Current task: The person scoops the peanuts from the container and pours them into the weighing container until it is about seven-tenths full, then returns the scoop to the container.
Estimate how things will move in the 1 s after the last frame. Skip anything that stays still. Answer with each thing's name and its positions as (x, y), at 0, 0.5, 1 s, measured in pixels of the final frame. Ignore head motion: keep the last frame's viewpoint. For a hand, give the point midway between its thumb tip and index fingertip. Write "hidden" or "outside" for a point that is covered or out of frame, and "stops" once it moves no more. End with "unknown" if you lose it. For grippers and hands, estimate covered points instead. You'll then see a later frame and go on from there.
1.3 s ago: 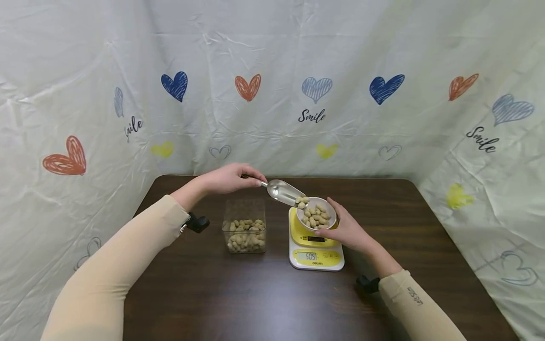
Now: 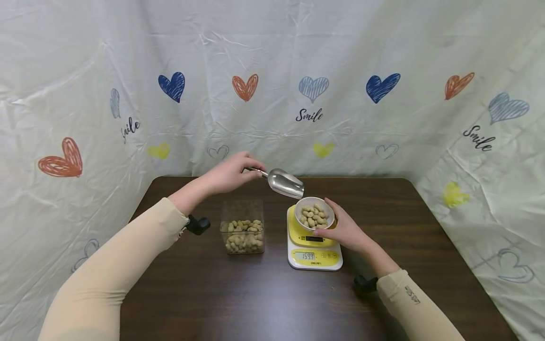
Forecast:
metal scoop: (284, 183) (236, 191) (235, 216)
left hand: (271, 174) (223, 183) (230, 207)

